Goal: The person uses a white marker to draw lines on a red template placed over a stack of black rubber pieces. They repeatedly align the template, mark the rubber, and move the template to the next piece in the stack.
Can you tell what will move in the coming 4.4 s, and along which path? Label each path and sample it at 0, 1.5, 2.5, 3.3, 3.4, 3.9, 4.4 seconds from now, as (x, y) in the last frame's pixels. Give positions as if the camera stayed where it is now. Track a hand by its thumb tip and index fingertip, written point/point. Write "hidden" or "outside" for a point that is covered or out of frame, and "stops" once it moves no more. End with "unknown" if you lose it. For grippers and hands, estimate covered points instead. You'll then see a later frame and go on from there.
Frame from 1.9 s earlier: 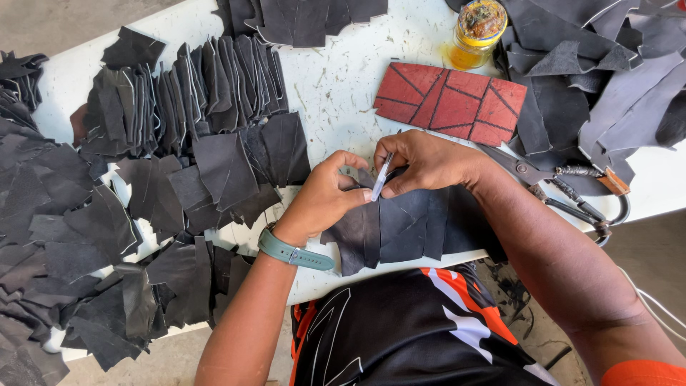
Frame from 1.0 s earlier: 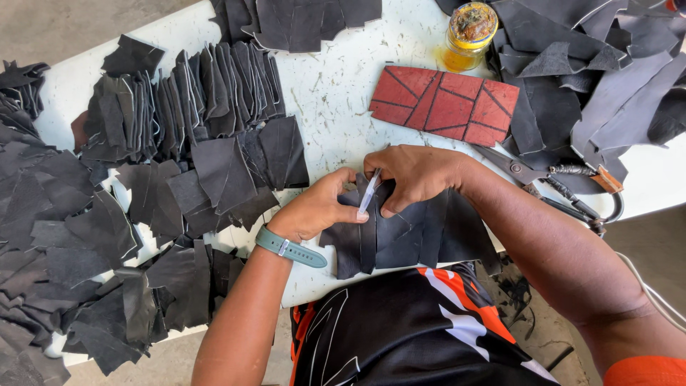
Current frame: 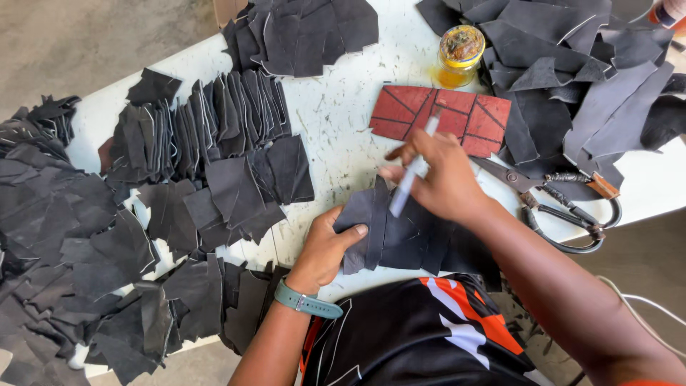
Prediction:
white marker pen: (415, 166) (342, 137) stops
black rubber patchwork panel: (413, 236) (344, 168) (381, 144) (378, 152) (378, 149) (378, 149) (424, 142)
left hand: (368, 227)/(371, 207) (318, 201)/(299, 167) (362, 200)/(355, 169) (358, 200)/(348, 175) (358, 199)/(348, 174) (367, 196)/(363, 178) (376, 224)/(374, 186)
right hand: (380, 181)/(404, 164) (480, 178)/(477, 111) (404, 194)/(399, 197) (392, 196)/(390, 182) (391, 196)/(389, 183) (395, 191)/(398, 162) (394, 188)/(394, 186)

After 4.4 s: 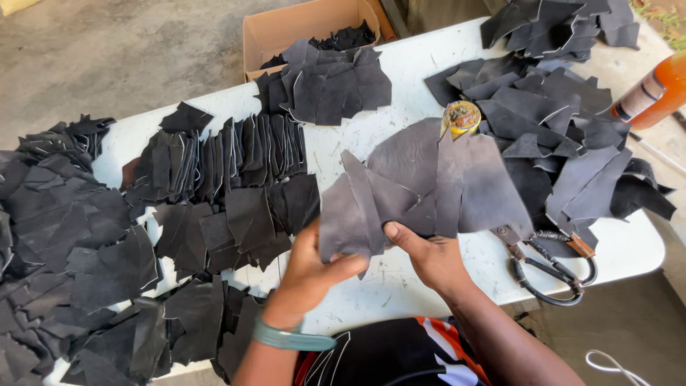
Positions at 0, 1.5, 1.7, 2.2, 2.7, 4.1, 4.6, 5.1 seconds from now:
white marker pen: (344, 179) (344, 179) (344, 179) (344, 179) (344, 179) (344, 179) (446, 161) (434, 174)
red template with black lines: (448, 170) (448, 170) (448, 170) (448, 170) (448, 170) (448, 170) (422, 166) (394, 184)
black rubber patchwork panel: (416, 188) (392, 227) (398, 223) (393, 217) (393, 221) (388, 236) (387, 237) (387, 253)
left hand: (371, 255)/(371, 221) (351, 233)/(346, 222) (357, 228)/(342, 210) (363, 261)/(368, 226) (357, 256)/(365, 228) (340, 193)/(340, 191) (365, 280)/(352, 239) (319, 269)/(312, 232)
right hand: (386, 227)/(386, 226) (379, 276)/(369, 236) (381, 277)/(369, 236) (393, 279)/(373, 252) (376, 290)/(370, 263) (387, 209)/(373, 186) (453, 209)/(452, 152) (450, 214)/(434, 168)

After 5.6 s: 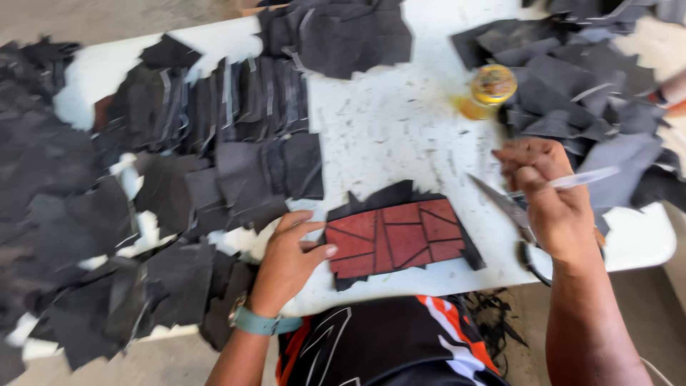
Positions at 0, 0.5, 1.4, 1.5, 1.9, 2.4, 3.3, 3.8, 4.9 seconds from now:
white marker pen: (568, 181) (507, 249) (494, 230) (494, 229) (471, 251) (476, 251) (465, 249) (552, 226) (321, 221)
red template with black lines: (394, 237) (391, 234) (393, 231) (393, 230) (390, 233) (399, 233) (397, 236) (427, 229) (419, 219)
black rubber patchwork panel: (397, 236) (395, 232) (400, 229) (400, 228) (397, 231) (401, 229) (397, 219) stops
left hand: (332, 246)/(324, 223) (328, 245)/(319, 220) (332, 243)/(322, 217) (333, 242)/(323, 217) (331, 244)/(321, 220) (338, 242)/(326, 223) (373, 201)/(379, 195) (406, 240)/(442, 239) (451, 310)/(428, 250)
right hand: (521, 171)/(502, 158) (465, 258)/(475, 219) (457, 239)/(474, 212) (457, 239)/(474, 212) (465, 251)/(452, 241) (472, 246)/(455, 230) (447, 249)/(448, 228) (519, 207)/(505, 193) (319, 239)/(326, 230)

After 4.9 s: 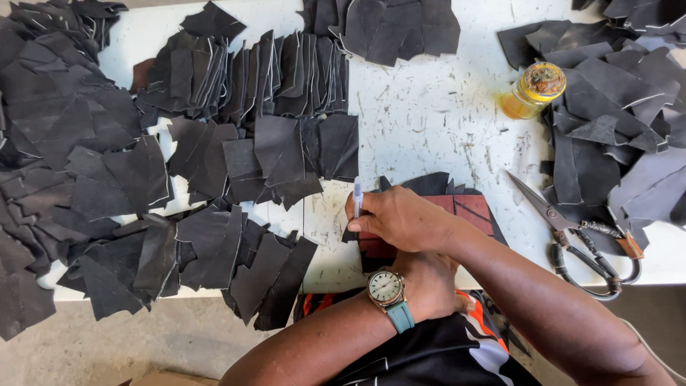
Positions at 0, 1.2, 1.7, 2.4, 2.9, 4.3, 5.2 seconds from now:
white marker pen: (357, 204) (352, 206) (350, 215) (359, 182) (447, 167) (366, 161) (494, 166)
red template with black lines: (445, 218) (448, 211) (449, 211) (420, 229) (416, 229) (405, 226) (413, 226)
left hand: (469, 310)/(449, 250) (472, 305)/(447, 254) (474, 306)/(449, 258) (471, 310)/(457, 243) (468, 305)/(461, 236) (448, 259)/(449, 246) (436, 258)/(457, 224)
right hand: (349, 224)/(356, 216) (348, 233)/(352, 227) (349, 223)/(357, 221) (353, 198)/(358, 193) (430, 186)/(435, 186) (358, 187)/(362, 185) (485, 184)/(487, 187)

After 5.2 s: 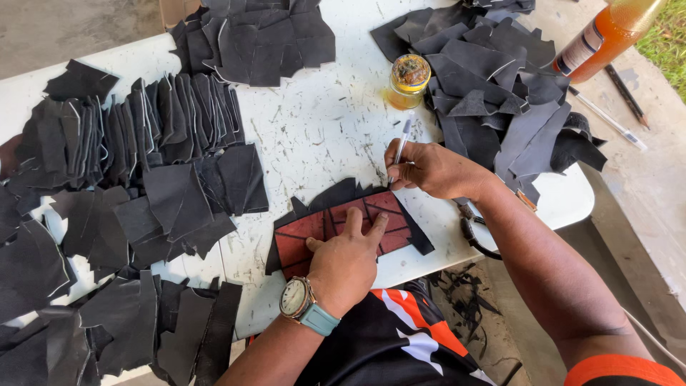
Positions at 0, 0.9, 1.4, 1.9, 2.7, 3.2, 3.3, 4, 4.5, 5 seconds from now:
white marker pen: (399, 152) (395, 156) (307, 181) (381, 148) (426, 179) (428, 174) (433, 176) (422, 177) (427, 192) (442, 215)
left hand: (367, 255)/(380, 216) (372, 247)/(380, 213) (379, 245)/(384, 213) (383, 235)/(382, 221) (390, 246)/(386, 206) (393, 245)/(389, 204) (392, 246)/(386, 206) (392, 246)/(388, 205) (392, 246)/(387, 208) (389, 246)/(384, 210)
right hand: (394, 172)/(397, 174) (380, 180)/(381, 178) (314, 202)/(316, 194) (364, 177)/(365, 175) (409, 195)/(411, 187) (411, 190)/(414, 184) (413, 193)/(416, 186) (408, 195)/(411, 189) (413, 210)/(413, 201) (421, 234)/(421, 229)

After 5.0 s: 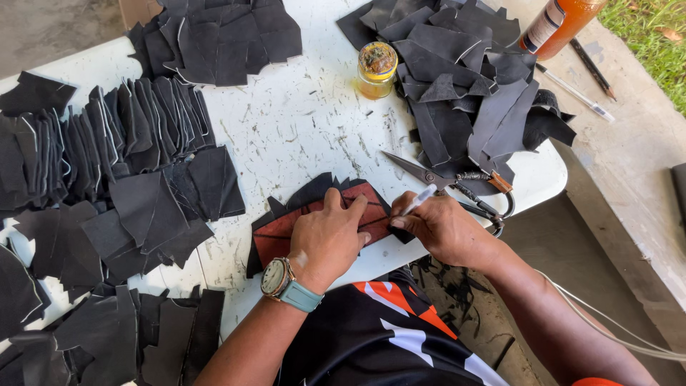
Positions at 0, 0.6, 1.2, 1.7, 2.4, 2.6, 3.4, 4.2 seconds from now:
white marker pen: (415, 204) (405, 207) (408, 206) (391, 176) (418, 219) (417, 218) (381, 241) (346, 258)
red template with black lines: (319, 218) (320, 219) (319, 218) (318, 219) (316, 219) (315, 217) (341, 219) (330, 230)
left hand: (367, 239)/(359, 204) (368, 239)/(360, 204) (367, 240)/(359, 202) (367, 241)/(359, 200) (365, 240)/(357, 202) (366, 240)/(357, 205) (339, 237)/(355, 201) (314, 245)/(343, 212)
right hand: (395, 225)/(395, 219) (394, 225)/(394, 216) (390, 225)/(393, 218) (379, 192)/(382, 186) (395, 238)/(394, 231) (391, 239)/(390, 232) (363, 263)/(359, 251) (333, 275)/(331, 266)

